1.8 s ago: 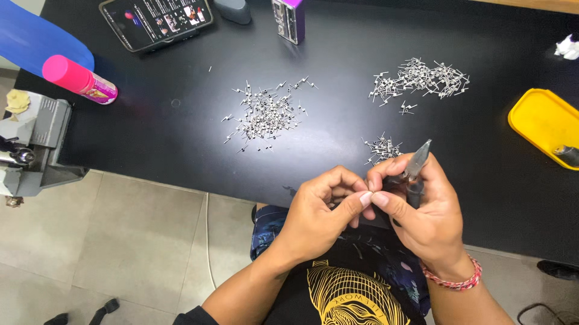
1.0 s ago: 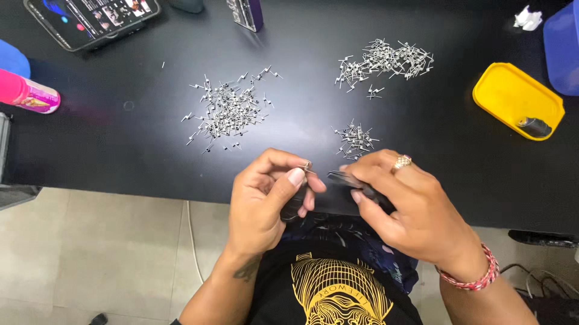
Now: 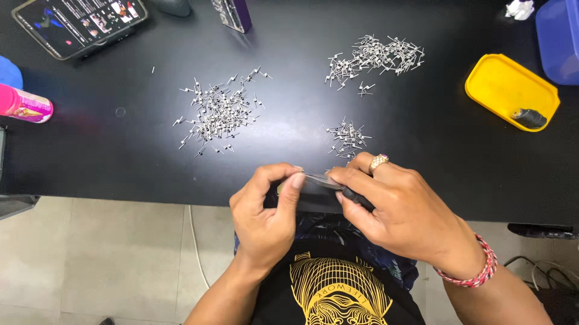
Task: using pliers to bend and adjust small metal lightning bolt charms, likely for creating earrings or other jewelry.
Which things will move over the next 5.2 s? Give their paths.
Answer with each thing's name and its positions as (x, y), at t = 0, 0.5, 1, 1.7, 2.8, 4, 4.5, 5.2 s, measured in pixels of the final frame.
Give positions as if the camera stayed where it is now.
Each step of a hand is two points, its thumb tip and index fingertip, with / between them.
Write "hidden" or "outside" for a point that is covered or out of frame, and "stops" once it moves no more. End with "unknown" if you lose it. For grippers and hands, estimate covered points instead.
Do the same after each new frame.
black-handled needle-nose pliers: (337, 186) (341, 191) (350, 189) (332, 216) (371, 169) (331, 183) (331, 190) (336, 200)
black-handled metal rod tool with yellow collar: (281, 190) (286, 198) (291, 205) (269, 221) (300, 201) (288, 198) (277, 192) (288, 220)
small coiled metal charm: (302, 172) (304, 180) (299, 182) (299, 218) hidden hidden hidden hidden
small coiled metal charm: hidden hidden hidden hidden (332, 186) (296, 178) (294, 179) (300, 191)
left hand: (297, 177)/(295, 174) (303, 194)/(300, 186) (297, 192)/(296, 178) (295, 217)/(293, 216) (318, 197)/(316, 179) (289, 184)/(295, 180) (297, 187)/(289, 178) (298, 203)/(285, 203)
right hand: (343, 196)/(331, 176) (346, 202)/(333, 180) (354, 197)/(338, 177) (344, 220)/(326, 200) (340, 187)/(352, 175) (337, 187)/(322, 171) (341, 202)/(324, 180) (340, 207)/(326, 191)

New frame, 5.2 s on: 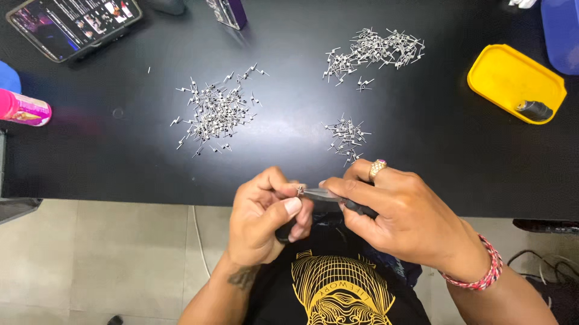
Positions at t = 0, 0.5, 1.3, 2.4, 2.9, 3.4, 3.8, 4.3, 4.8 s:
black-handled needle-nose pliers: (337, 198) (346, 190) (355, 206) (328, 165) (373, 153) (367, 161) (348, 183) (332, 180) (334, 182)
black-handled metal rod tool with yellow collar: (289, 219) (284, 213) (258, 225) (258, 176) (289, 191) (310, 196) (286, 195) (285, 199) (280, 187)
small coiled metal charm: (300, 190) (295, 190) (285, 225) hidden hidden hidden hidden hidden hidden
small coiled metal charm: hidden hidden hidden hidden (339, 172) (335, 182) (298, 168) stops
left hand: (298, 201)/(284, 202) (295, 195)/(292, 166) (283, 221)/(284, 219) (267, 172)/(270, 159) (305, 184)/(306, 173) (326, 190)/(326, 186) (291, 175)/(295, 173) (292, 180)/(295, 177) (293, 180)/(293, 166)
right hand: (341, 205)/(326, 189) (356, 197)/(334, 179) (364, 214)/(348, 192) (347, 164)/(326, 160) (347, 167)/(351, 157) (341, 176)/(345, 165) (347, 193)/(337, 174) (338, 183)/(319, 169) (343, 194)/(326, 171)

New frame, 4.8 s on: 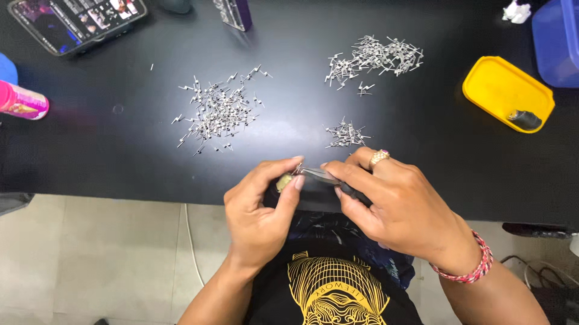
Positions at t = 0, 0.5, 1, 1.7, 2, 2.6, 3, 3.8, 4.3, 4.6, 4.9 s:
black-handled needle-nose pliers: (336, 181) (336, 189) (338, 189) (481, 163) (436, 163) (364, 168) (402, 154) (365, 169) (334, 172) (337, 173) (333, 183)
black-handled metal rod tool with yellow collar: (283, 184) (278, 190) (292, 208) (190, 177) (236, 168) (295, 180) (310, 186) (299, 180) (289, 184) (283, 173) (274, 179)
small coiled metal charm: (299, 168) (300, 177) (303, 183) hidden hidden hidden hidden hidden hidden hidden hidden
small coiled metal charm: hidden hidden hidden (356, 160) (356, 160) (362, 166) (367, 171) (314, 167) (306, 168) (304, 165) (301, 177)
left hand: (297, 178)/(297, 164) (297, 183)/(294, 176) (298, 192)/(295, 189) (199, 158)/(201, 154) (244, 170)/(243, 154) (305, 182)/(311, 166) (324, 183)/(330, 175) (305, 166)/(308, 164) (295, 169)/(299, 164) (298, 169)/(298, 153) (292, 168)/(296, 173)
right hand: (344, 192)/(328, 170) (343, 201)/(327, 180) (343, 199)/(330, 179) (461, 164)/(467, 157) (421, 168)/(425, 158) (369, 166)/(358, 165) (364, 164)/(383, 153) (354, 178)/(352, 163) (342, 179)/(323, 164) (344, 187)/(326, 166) (342, 195)/(321, 175)

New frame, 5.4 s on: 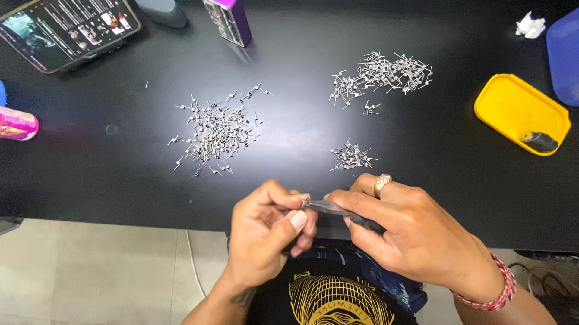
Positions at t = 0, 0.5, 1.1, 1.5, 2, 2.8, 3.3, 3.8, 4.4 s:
black-handled needle-nose pliers: (342, 210) (355, 207) (339, 234) (401, 191) (364, 190) (359, 208) (346, 204) (348, 210) (359, 211)
black-handled metal rod tool with yellow collar: (293, 231) (290, 225) (270, 238) (190, 196) (287, 206) (298, 218) (291, 211) (290, 227) (297, 228)
small coiled metal charm: (305, 201) (301, 202) (300, 238) hidden hidden hidden hidden hidden hidden
left hand: (303, 216)/(294, 213) (300, 209)/(294, 180) (299, 235)/(297, 235) (217, 181)/(202, 168) (296, 210)/(301, 193) (305, 204)/(310, 202) (307, 204)/(305, 196) (311, 211)/(305, 207) (309, 214)/(302, 185)
right hand: (349, 224)/(328, 201) (363, 216)/(339, 193) (350, 236)/(328, 216) (401, 193)/(396, 189) (366, 192)/(355, 182) (360, 216)/(345, 201) (354, 212)/(336, 194) (357, 220)/(336, 199) (366, 216)/(345, 197)

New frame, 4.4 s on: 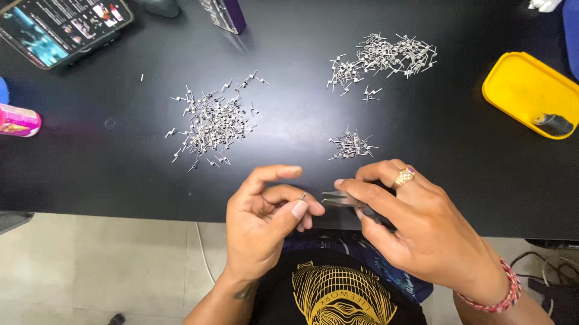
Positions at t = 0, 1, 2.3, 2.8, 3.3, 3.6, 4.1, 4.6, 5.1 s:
black-handled needle-nose pliers: (355, 200) (335, 245) (389, 195) (422, 192) (383, 202) (353, 196) (352, 198) (352, 200) (354, 205)
black-handled metal rod tool with yellow collar: (293, 218) (251, 253) (294, 196) (341, 213) (311, 211) (296, 213) (299, 197) (296, 200) (297, 210)
small coiled metal charm: (304, 195) (285, 258) hidden hidden hidden hidden hidden hidden hidden
small coiled metal charm: hidden hidden hidden (376, 202) (327, 186) (310, 186) (314, 184) (313, 186) (317, 191)
left hand: (305, 204)/(298, 175) (281, 251)/(277, 243) (299, 202)/(307, 180) (359, 210)/(364, 203) (319, 193)/(325, 189) (303, 192)/(310, 188) (314, 199)/(319, 181) (320, 200)/(306, 184) (320, 204)/(310, 192)
right hand: (363, 205)/(341, 187) (348, 232)/(324, 220) (398, 184)/(383, 185) (386, 202)/(401, 196) (372, 209)/(365, 189) (360, 202)/(339, 186) (359, 207)/(340, 189) (360, 212)/(342, 190) (362, 217)/(344, 194)

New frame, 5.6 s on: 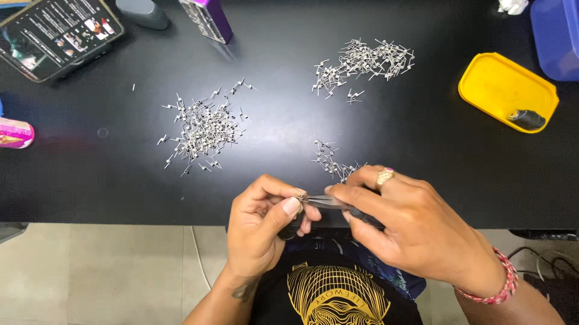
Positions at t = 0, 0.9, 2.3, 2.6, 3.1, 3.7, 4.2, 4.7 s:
black-handled needle-nose pliers: (342, 204) (335, 236) (403, 177) (389, 178) (380, 191) (369, 193) (343, 193) (339, 191)
black-handled metal rod tool with yellow collar: (293, 219) (256, 249) (303, 210) (305, 211) (308, 213) (300, 213) (292, 211) (283, 194)
small coiled metal charm: (302, 198) (292, 246) hidden hidden hidden hidden hidden hidden
small coiled metal charm: hidden hidden (353, 192) (342, 199) (337, 198) (316, 187) (306, 185) (301, 179)
left hand: (297, 203)/(298, 201) (279, 246)/(284, 241) (325, 204)/(328, 197) (332, 206)/(331, 201) (334, 204)/(332, 196) (310, 193)/(313, 190) (300, 191)/(301, 189) (298, 190)/(298, 172)
right hand: (350, 214)/(332, 192) (341, 237)/(322, 215) (366, 190)/(380, 180) (352, 194)/(368, 180) (347, 197)/(356, 192) (356, 199)/(351, 186) (350, 196)/(333, 181) (347, 202)/(331, 181)

